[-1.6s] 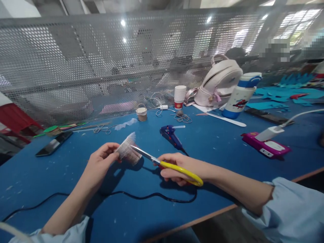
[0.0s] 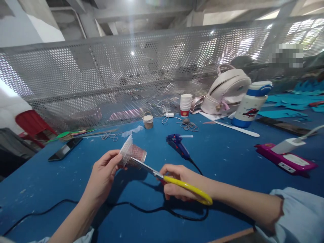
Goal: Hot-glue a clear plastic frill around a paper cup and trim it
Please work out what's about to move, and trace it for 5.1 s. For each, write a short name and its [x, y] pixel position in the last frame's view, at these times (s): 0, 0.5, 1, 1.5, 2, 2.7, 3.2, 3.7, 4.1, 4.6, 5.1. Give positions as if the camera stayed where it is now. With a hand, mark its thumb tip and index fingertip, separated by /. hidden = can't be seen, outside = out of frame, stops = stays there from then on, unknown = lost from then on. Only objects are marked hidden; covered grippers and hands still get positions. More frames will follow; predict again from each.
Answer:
paper cup with clear plastic frill: [133, 153] [136, 154] [136, 156] [137, 156] [138, 158] [140, 163] [140, 164] [139, 166] [138, 170] [137, 173] [136, 178]
left hand: [123, 153]/[124, 154] [124, 155]/[127, 155] [125, 154]/[128, 155] [126, 154]/[128, 155] [127, 155]/[130, 156] [129, 158]/[132, 160] [129, 159]/[133, 159] [127, 161]/[135, 159] [127, 163]/[137, 161] [127, 164]/[136, 166] [128, 168]/[135, 173]
right hand: [159, 191]/[162, 184] [160, 196]/[161, 184] [160, 195]/[161, 184] [159, 195]/[161, 185] [161, 187]/[161, 184] [160, 188]/[163, 184] [161, 188]/[164, 184] [163, 187]/[166, 184] [163, 190]/[168, 183] [166, 193]/[169, 183] [167, 192]/[170, 184]

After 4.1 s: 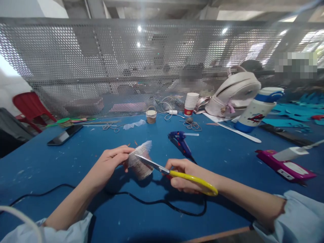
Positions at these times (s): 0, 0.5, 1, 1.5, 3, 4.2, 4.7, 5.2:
paper cup with clear plastic frill: [141, 163] [139, 165] [138, 170] [137, 172] [134, 176] stops
left hand: [130, 154]/[140, 154] [130, 156]/[139, 159] [131, 159]/[137, 165] [133, 160]/[139, 169] [134, 168]/[137, 174] [132, 172]/[137, 178] stops
right hand: [167, 184]/[170, 178] [169, 188]/[171, 178] [170, 187]/[172, 179] [170, 186]/[169, 179] [174, 195]/[172, 182] [171, 196]/[173, 182] [172, 196]/[171, 181] [169, 193]/[169, 180]

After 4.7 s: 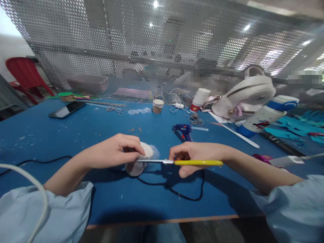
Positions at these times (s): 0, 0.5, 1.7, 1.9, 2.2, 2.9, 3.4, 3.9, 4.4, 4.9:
paper cup with clear plastic frill: [139, 160] [140, 160] [140, 158] [140, 157] [140, 157] [139, 145] [137, 134] [137, 133] [138, 126] [141, 125]
red and yellow scissors: [179, 163] [177, 161] [176, 157] [175, 157] [174, 157] [184, 160] [197, 159] [195, 151] [186, 154] [194, 142]
left hand: [139, 154]/[143, 161] [140, 155]/[144, 161] [141, 156]/[144, 162] [140, 155]/[143, 161] [140, 155]/[144, 162] [137, 140]/[141, 143] [135, 128]/[133, 130] [134, 126]/[129, 133] [132, 121]/[130, 125] [140, 136]/[136, 127]
right hand: [178, 180]/[174, 168] [175, 177]/[172, 166] [177, 175]/[174, 161] [174, 175]/[172, 161] [171, 177]/[171, 160] [182, 174]/[179, 160] [197, 164]/[187, 156] [193, 153]/[186, 145] [188, 156]/[180, 150] [188, 146]/[185, 133]

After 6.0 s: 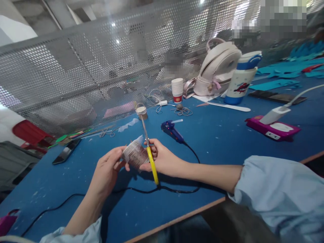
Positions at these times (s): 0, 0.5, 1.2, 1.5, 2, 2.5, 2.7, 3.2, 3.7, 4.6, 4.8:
paper cup with clear plastic frill: [136, 155] [136, 152] [137, 152] [137, 152] [132, 154] [121, 149] stops
red and yellow scissors: [150, 151] [154, 151] [154, 152] [154, 151] [152, 156] [158, 169] [158, 170] [157, 170] stops
left hand: [124, 149]/[130, 150] [136, 158]/[133, 148] [131, 149]/[132, 141] [134, 155]/[131, 142] [127, 151]/[126, 139] [114, 148]/[114, 136] [113, 148]/[113, 136] [113, 149]/[113, 136] [115, 149]/[119, 137] [116, 149]/[120, 138] [116, 149]/[121, 140]
right hand: [138, 171]/[143, 146] [142, 159]/[149, 143] [143, 160]/[150, 145] [140, 167]/[147, 145] [142, 170]/[144, 144] [145, 176]/[146, 170] [144, 176]/[146, 172] [145, 174]/[146, 174] [146, 174]/[145, 173] [149, 171]/[145, 174] [149, 171]/[145, 174]

